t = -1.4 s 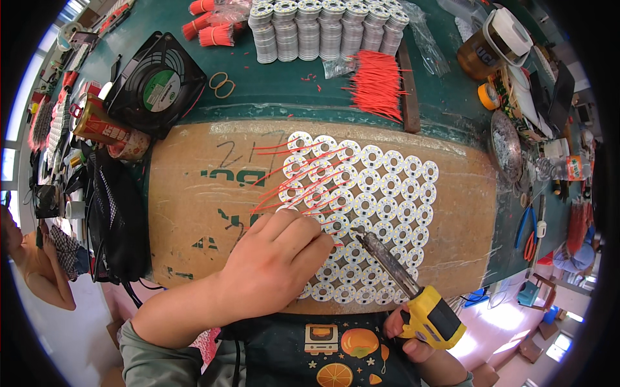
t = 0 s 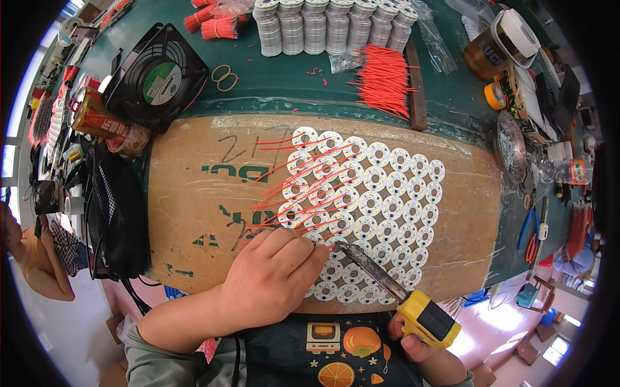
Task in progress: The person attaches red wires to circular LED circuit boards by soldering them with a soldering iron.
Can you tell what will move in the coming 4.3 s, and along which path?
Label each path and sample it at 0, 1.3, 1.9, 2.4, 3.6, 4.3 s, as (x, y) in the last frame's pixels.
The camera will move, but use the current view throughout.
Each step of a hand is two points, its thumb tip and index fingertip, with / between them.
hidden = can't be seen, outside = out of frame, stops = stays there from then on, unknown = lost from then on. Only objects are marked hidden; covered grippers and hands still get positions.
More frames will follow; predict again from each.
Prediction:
right hand: (396, 341)/(394, 332) (398, 343)/(395, 328) (398, 340)/(394, 329) (392, 344)/(391, 334) (390, 344)/(384, 320) (389, 343)/(383, 323)

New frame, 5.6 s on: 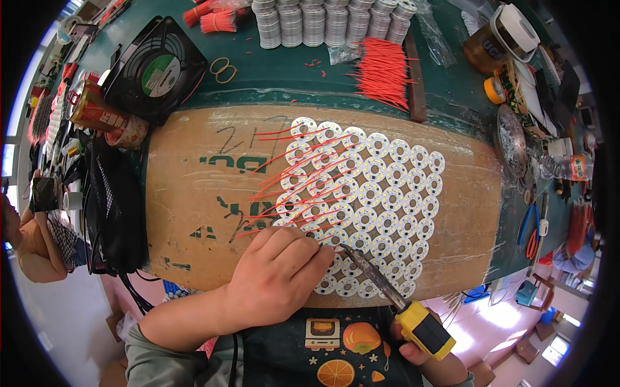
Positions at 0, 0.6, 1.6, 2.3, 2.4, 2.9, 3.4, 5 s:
left hand: (310, 268)/(331, 252) (310, 268)/(331, 250) (310, 266)/(332, 251) (308, 269)/(330, 254) (305, 279)/(323, 260) (300, 285)/(321, 267) (306, 287)/(318, 265) (305, 283)/(320, 264)
right hand: (395, 355)/(390, 322) (396, 347)/(397, 339) (394, 347)/(392, 336) (398, 351)/(396, 337) (400, 353)/(396, 338) (397, 351)/(383, 327) (388, 351)/(385, 338) (395, 345)/(390, 337)

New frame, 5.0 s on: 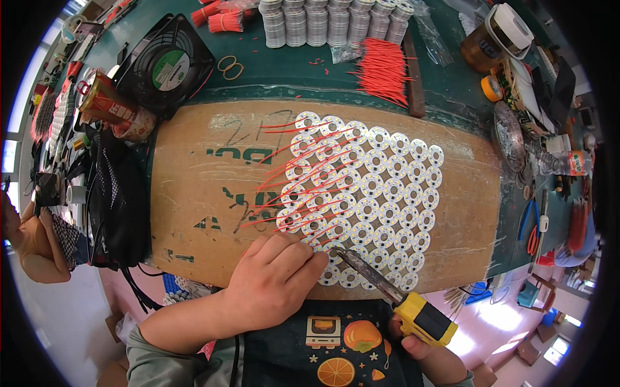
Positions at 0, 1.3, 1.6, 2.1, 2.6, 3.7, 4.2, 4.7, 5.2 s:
yellow soldering gun: (406, 303) (406, 303) (407, 304) (406, 305) (467, 271) (487, 207) (483, 205) (487, 204) (499, 207)
small bunch of red wires: hidden hidden hidden hidden hidden hidden (378, 65) (372, 64) (364, 122)
left hand: (308, 275)/(323, 255) (309, 276)/(324, 256) (309, 275)/(322, 255) (307, 279)/(322, 257) (304, 271)/(326, 258) (361, 104)/(359, 94) (363, 74)/(362, 73) (364, 71)/(356, 72) (194, 166)/(192, 159)
right hand: (398, 340)/(393, 333) (395, 343)/(396, 336) (397, 340)/(397, 337) (398, 343)/(397, 336) (444, 324)/(445, 269) (475, 252)/(470, 216) (467, 249)/(464, 213) (472, 249)/(464, 212) (486, 251)/(475, 212)

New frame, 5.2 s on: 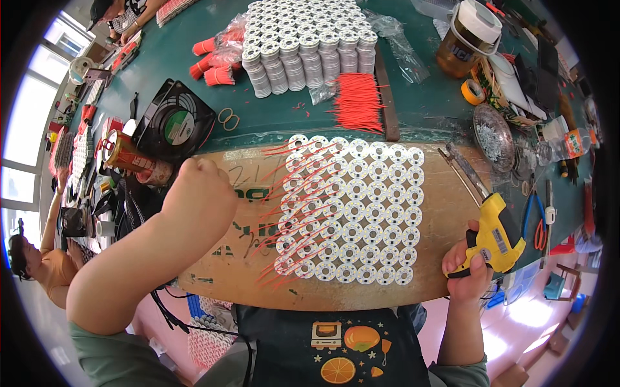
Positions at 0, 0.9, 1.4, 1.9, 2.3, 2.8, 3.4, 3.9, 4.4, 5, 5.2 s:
yellow soldering gun: (490, 211) (414, 312) (415, 314) (413, 312) (412, 312) (414, 310) (412, 311) (409, 314) stops
small bunch of red wires: (346, 154) (332, 268) stops
left hand: (209, 204)/(207, 198) (309, 277)/(323, 260) (312, 281)/(325, 262) (314, 279)/(326, 263) stops
right hand: (478, 256)/(469, 219) (394, 354)/(397, 335) (398, 355)/(398, 336) (397, 350)/(401, 340) (396, 346)/(402, 342) (396, 344)/(401, 341) (394, 344)/(402, 342) (394, 347)/(393, 331) (393, 349)/(393, 329) (389, 348)/(398, 334) (390, 349)/(395, 334)

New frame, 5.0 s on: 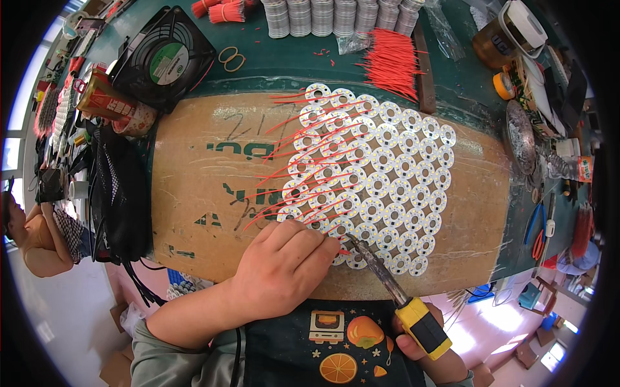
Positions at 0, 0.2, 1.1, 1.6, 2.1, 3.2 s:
small bunch of red wires: (342, 253) (343, 253) (341, 251) (334, 265) stops
left hand: (313, 256)/(335, 242) (314, 256)/(336, 242) (312, 256)/(334, 241) (310, 270)/(325, 248) (306, 277)/(321, 252) (306, 274)/(324, 251)

